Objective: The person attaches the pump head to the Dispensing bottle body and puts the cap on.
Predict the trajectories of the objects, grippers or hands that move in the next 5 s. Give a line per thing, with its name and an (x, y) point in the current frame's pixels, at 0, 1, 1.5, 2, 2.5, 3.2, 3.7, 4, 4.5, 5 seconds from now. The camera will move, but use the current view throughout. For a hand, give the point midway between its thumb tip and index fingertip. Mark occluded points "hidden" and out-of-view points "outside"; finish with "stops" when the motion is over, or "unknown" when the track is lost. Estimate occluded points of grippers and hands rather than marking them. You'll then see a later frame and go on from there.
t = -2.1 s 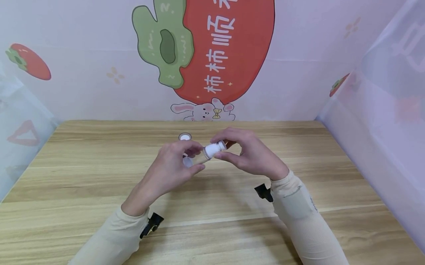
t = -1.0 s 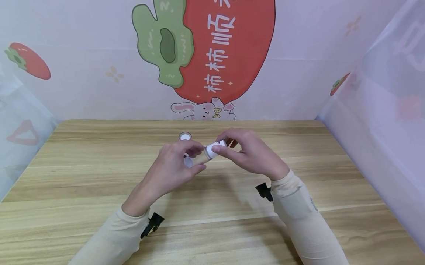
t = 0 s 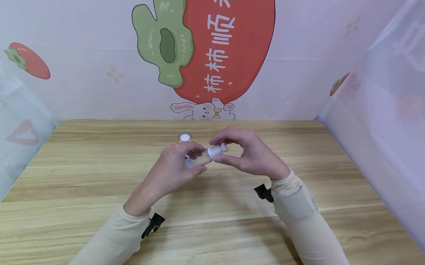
right hand: (209, 154) (211, 154) (211, 153) (211, 154) (211, 154) (222, 152) (234, 145) (242, 141) (252, 139) (256, 142)

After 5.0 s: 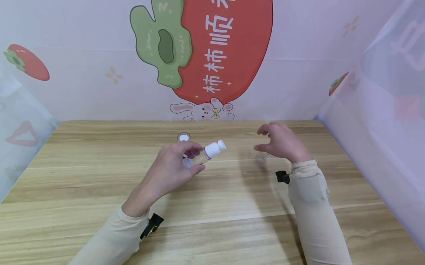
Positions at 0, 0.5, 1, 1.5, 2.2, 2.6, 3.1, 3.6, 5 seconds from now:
clear plastic cap: (260, 157) (260, 157) (260, 157) (260, 157) (261, 156) (261, 156) (259, 152) (257, 143) (240, 138)
right hand: (255, 142) (254, 149) (254, 152) (253, 154) (255, 156) (256, 156) (256, 150) (251, 144) (240, 140)

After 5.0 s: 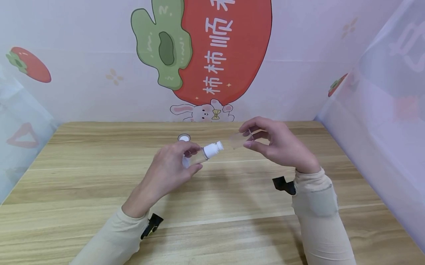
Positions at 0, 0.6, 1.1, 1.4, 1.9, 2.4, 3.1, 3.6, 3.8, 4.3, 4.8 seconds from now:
clear plastic cap: (240, 139) (234, 142) (232, 143) (231, 144) (229, 145) (226, 145) (223, 147) (221, 148) (221, 148) stops
right hand: (240, 141) (234, 144) (230, 145) (229, 146) (227, 147) (225, 148) (222, 150) (220, 151) stops

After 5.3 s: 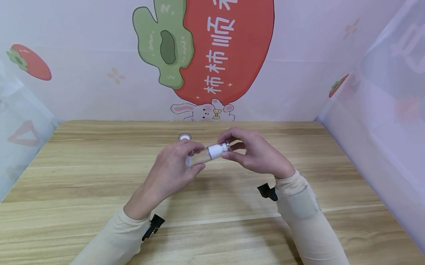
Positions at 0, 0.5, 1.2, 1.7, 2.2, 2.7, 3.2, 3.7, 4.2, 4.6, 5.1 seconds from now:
clear dispensing bottle body: (198, 158) (197, 157) (196, 155) (195, 155) (196, 155) (197, 155) (197, 157) (194, 159) (181, 149) (163, 139) (160, 146)
white pump head: (217, 150) (217, 150) (215, 149) (215, 149) (215, 149) (216, 148) (216, 148) (213, 150) (195, 134) (165, 117) (158, 125)
clear plastic cap: (218, 149) (218, 149) (217, 149) (216, 148) (216, 148) (217, 147) (217, 147) (215, 149) (196, 133) (165, 115) (158, 124)
left hand: (201, 160) (201, 159) (201, 158) (200, 159) (201, 158) (201, 157) (202, 158) (199, 161) (185, 146) (163, 131) (158, 137)
right hand: (217, 153) (216, 152) (215, 151) (214, 151) (214, 151) (215, 150) (215, 150) (219, 148) (223, 147) (228, 145) (230, 145)

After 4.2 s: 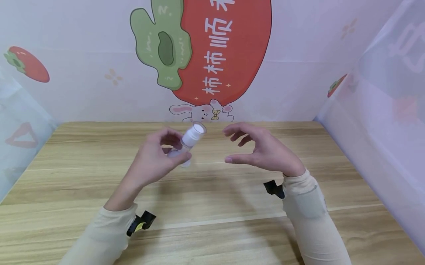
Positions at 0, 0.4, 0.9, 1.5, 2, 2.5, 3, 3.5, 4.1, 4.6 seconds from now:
clear dispensing bottle body: (179, 150) (162, 140) (158, 147) (159, 151) (159, 152) (159, 153) stops
white pump head: (193, 135) (163, 118) (157, 126) (159, 131) (160, 133) (160, 135) (157, 137) (155, 140) stops
clear plastic cap: (195, 134) (163, 117) (157, 125) (159, 130) (160, 131) (160, 133) (157, 136) (154, 139) stops
left hand: (183, 147) (161, 133) (157, 138) (158, 142) (158, 143) (157, 145) (156, 146) stops
right hand: (222, 148) (227, 146) (228, 146) (231, 150) (233, 153) (232, 151) (232, 151) stops

